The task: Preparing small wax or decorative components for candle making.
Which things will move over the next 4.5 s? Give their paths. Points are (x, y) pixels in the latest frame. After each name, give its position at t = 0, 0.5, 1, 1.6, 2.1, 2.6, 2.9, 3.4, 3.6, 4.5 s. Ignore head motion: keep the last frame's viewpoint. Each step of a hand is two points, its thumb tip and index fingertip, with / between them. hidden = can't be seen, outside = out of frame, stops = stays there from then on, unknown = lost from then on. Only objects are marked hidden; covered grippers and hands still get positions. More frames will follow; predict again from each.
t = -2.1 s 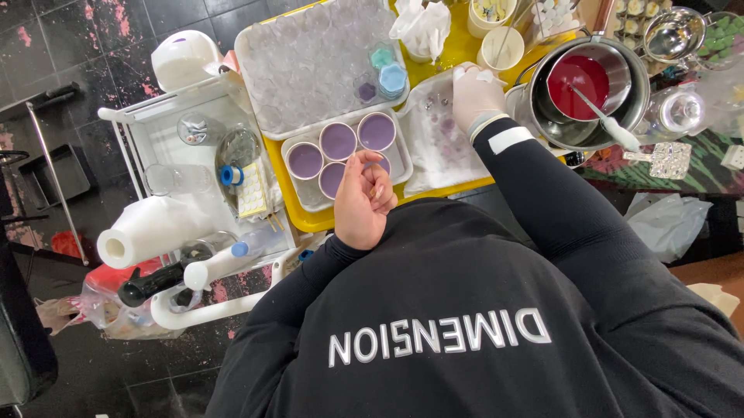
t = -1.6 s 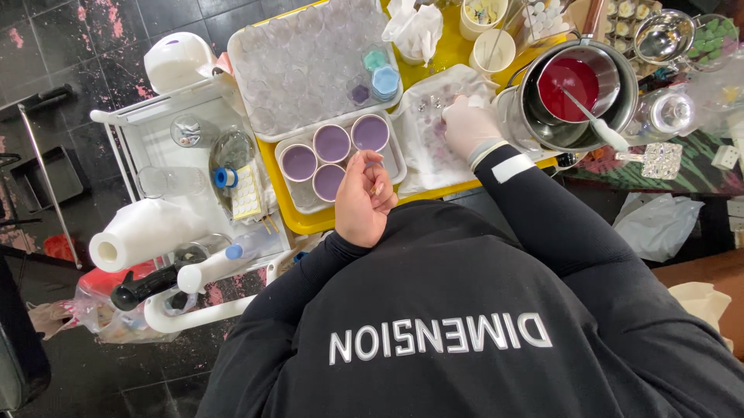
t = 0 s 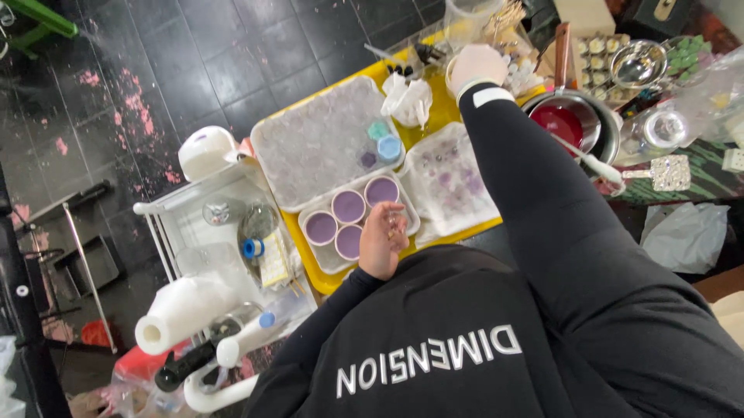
small clear plastic candle mold: (395, 225) (396, 224) (402, 225) (414, 210) hidden hidden hidden hidden hidden hidden
small yellow adhesive dot strip: hidden hidden hidden hidden (482, 245) (500, 262) (501, 259) (505, 259) (505, 259) (499, 252)
left hand: (378, 206)/(398, 209) (381, 208)/(401, 211) (385, 204)/(406, 208) (416, 194)/(421, 205) (466, 233)/(472, 248) (487, 255)/(491, 267) (486, 255)/(489, 265) (495, 265)/(501, 264) (502, 269)/(503, 267) (490, 259)/(489, 259)
right hand: (460, 62)/(466, 67) (460, 76)/(464, 77) (471, 77)/(473, 78) (454, 127)/(461, 122) (498, 234)/(493, 246) (514, 246)/(513, 262) (510, 261)/(511, 256) (515, 264)/(513, 252) (517, 262)/(516, 254) (506, 258)/(506, 255)

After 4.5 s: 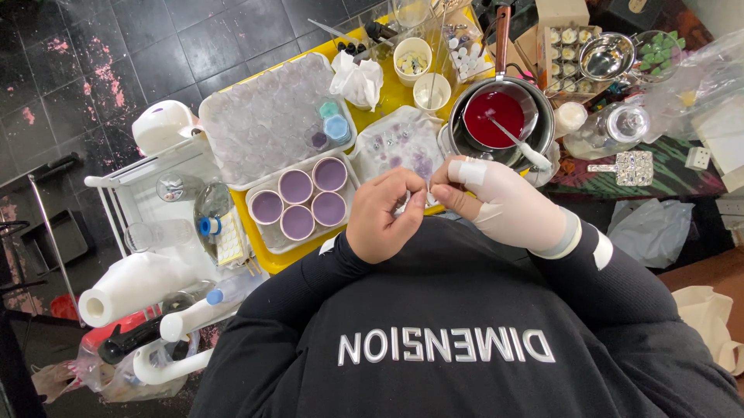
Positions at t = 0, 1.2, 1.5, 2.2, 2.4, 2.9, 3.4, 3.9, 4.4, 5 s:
small clear plastic candle mold: hidden hidden hidden (389, 189) (389, 184) (392, 184) (396, 191) (407, 203) hidden hidden
small yellow adhesive dot strip: (428, 189) (429, 191) (415, 178) (400, 188) (396, 190) (400, 192) hidden hidden hidden hidden
left hand: (419, 197)/(417, 196) (420, 201)/(422, 199) (403, 183)/(413, 183) (377, 156)/(398, 172) (375, 152)/(390, 169) (376, 152)/(393, 169) (382, 159)/(407, 180) (402, 169)/(420, 191) (411, 174)/(424, 194) (409, 174)/(427, 195)
right hand: (434, 196)/(436, 195) (436, 199)/(439, 192) (458, 181)/(460, 177) (447, 201)/(449, 195) (424, 230)/(420, 222) (419, 213)/(420, 210) (428, 207)/(426, 201) (421, 209)/(419, 201) (437, 208)/(416, 203) (438, 206)/(417, 203)

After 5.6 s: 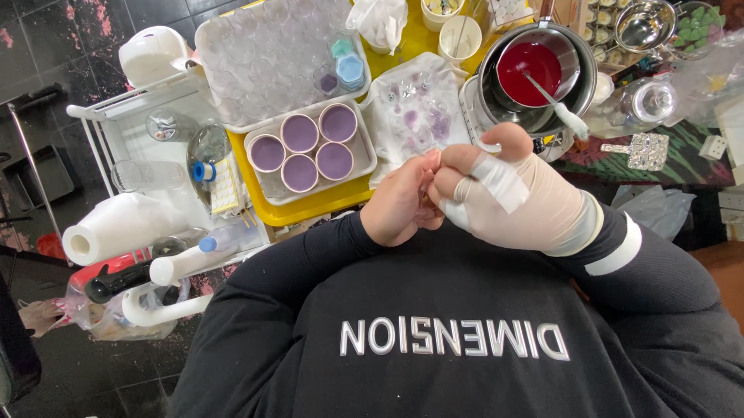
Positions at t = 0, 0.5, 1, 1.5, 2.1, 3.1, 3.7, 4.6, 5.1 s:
left hand: (434, 154)/(443, 181) (419, 135)/(446, 173) (426, 139)/(444, 168) (425, 142)/(443, 167) (424, 140)/(442, 164) (411, 135)/(432, 156) (416, 136)/(442, 159) (414, 133)/(444, 153) (415, 134)/(443, 150)
right hand: (463, 197)/(437, 189) (461, 191)/(468, 176) (433, 177)/(435, 175) (435, 183)/(437, 183) (438, 172)/(430, 168) (444, 167)/(450, 163) (433, 167)/(437, 178) (432, 170)/(434, 174) (434, 170)/(433, 172)

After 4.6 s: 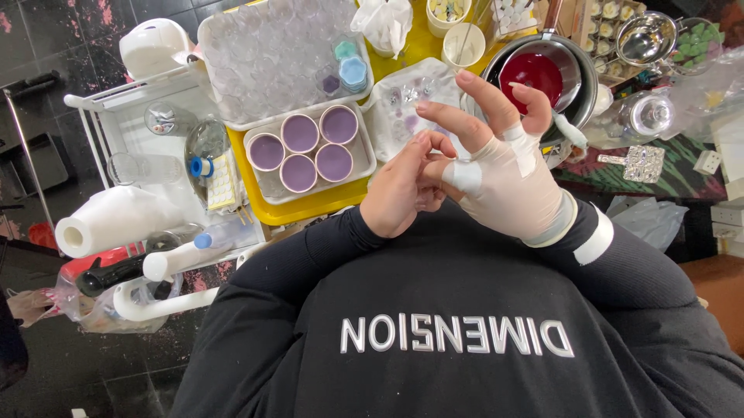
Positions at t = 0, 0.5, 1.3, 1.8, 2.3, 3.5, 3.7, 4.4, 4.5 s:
small clear plastic candle mold: hidden hidden (401, 158) (386, 155) (353, 158) (307, 172) (325, 170) hidden hidden
small yellow adhesive dot strip: hidden hidden (410, 168) (385, 169) (361, 170) hidden hidden hidden hidden
left hand: (419, 132)/(447, 153) (420, 133)/(447, 150) (377, 122)/(408, 134) (362, 125)/(390, 131) (337, 125)/(364, 139) (300, 144)/(313, 168) (322, 142)/(330, 164) (420, 138)/(426, 148) (418, 137)/(424, 149)
right hand: (436, 169)/(438, 173) (438, 169)/(438, 170) (427, 186)/(435, 172) (401, 169)/(406, 166) (416, 115)/(425, 112) (413, 46)/(411, 50) (398, 54)/(406, 51) (433, 151)/(432, 147) (429, 156)/(437, 149)

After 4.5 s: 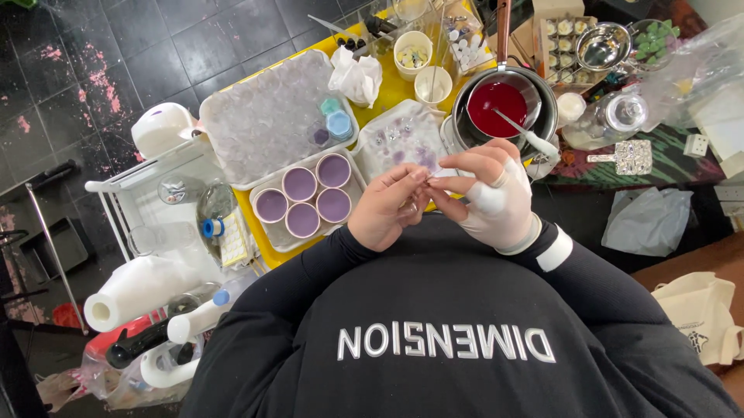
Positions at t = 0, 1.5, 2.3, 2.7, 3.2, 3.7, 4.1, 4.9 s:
short wick with metal tab: (429, 178) (434, 204) (429, 188) (431, 191) (435, 199) (424, 195) (406, 197) hidden
left hand: (418, 172)/(425, 181) (419, 200)/(428, 214) (424, 200)/(434, 200) (426, 198)/(435, 203) (428, 203)/(436, 206) (378, 157)/(427, 178) (376, 155)/(420, 186) (379, 157)/(427, 187)
right hand: (431, 189)/(437, 183) (439, 203)/(434, 202) (443, 198)/(430, 189) (448, 195)/(436, 190) (437, 210)/(440, 197) (436, 208)/(445, 197) (422, 208)/(423, 199) (423, 207)/(420, 198)

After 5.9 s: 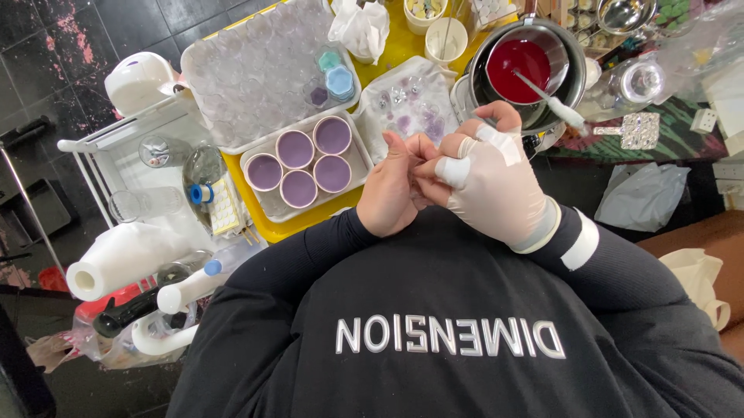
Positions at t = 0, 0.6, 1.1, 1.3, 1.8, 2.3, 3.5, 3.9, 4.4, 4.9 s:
small clear plastic candle mold: (414, 172) (411, 168) (412, 169) (410, 169) (415, 177) (447, 131) (397, 127) hidden hidden hidden
small clear plastic candle mold: hidden hidden hidden hidden hidden hidden hidden (392, 134) (374, 140) (366, 155)
left hand: (385, 132)/(433, 161) (364, 130)/(425, 134) (365, 136)/(424, 137) (364, 135)/(421, 136) (380, 138)/(425, 144) (345, 136)/(378, 147) (344, 164)/(355, 167) (340, 163)/(351, 166) (339, 154)/(359, 153) (338, 152)/(355, 166)
right hand: (423, 182)/(427, 175) (434, 189)/(446, 173) (425, 179)/(423, 169) (423, 180)/(421, 170) (414, 202)/(406, 159) (438, 150)/(437, 103) (414, 129)/(391, 107) (393, 150)/(392, 120) (368, 157)/(381, 126) (362, 185)/(365, 148)

